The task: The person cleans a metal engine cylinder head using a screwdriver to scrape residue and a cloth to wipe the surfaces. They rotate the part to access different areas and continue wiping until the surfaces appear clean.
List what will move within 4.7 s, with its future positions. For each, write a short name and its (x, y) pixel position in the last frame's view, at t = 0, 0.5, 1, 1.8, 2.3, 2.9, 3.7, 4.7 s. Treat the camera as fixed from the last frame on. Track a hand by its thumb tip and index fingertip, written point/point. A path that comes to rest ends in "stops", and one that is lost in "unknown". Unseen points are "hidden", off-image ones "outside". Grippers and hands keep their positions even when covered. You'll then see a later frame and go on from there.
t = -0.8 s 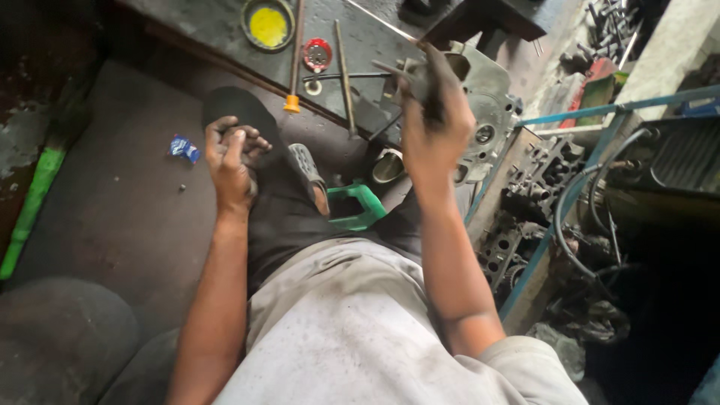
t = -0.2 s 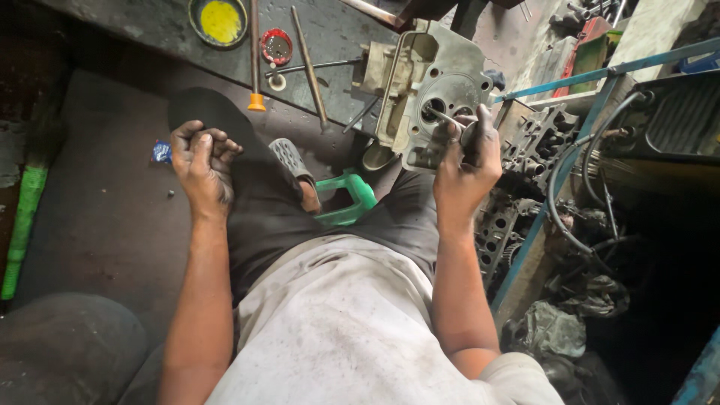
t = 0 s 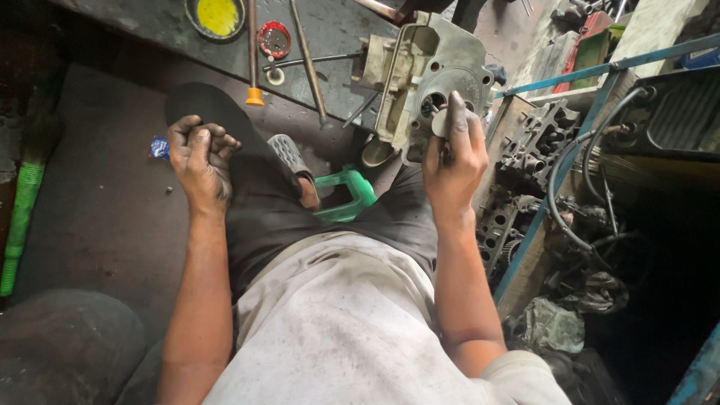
larger steel engine valve: (442, 121) (441, 115) (433, 107) (433, 101) stops
smaller steel engine valve: (276, 74) (276, 74) (276, 74) (276, 74) (282, 28) (283, 12) (490, 127) (473, 112)
left hand: (203, 132)/(194, 119) (202, 133)/(193, 120) (204, 130)/(195, 117) (196, 127)/(188, 114) (201, 125)/(193, 112) (203, 124)/(195, 111) (205, 124)/(197, 110) (217, 119)/(210, 105)
right hand: (444, 134)/(458, 92) (436, 125)/(459, 87) (416, 134)/(461, 102) (282, 38)/(286, 38) (284, 25)/outside (292, 28)/(288, 0) (490, 137)/(517, 118) (461, 151)/(504, 130)

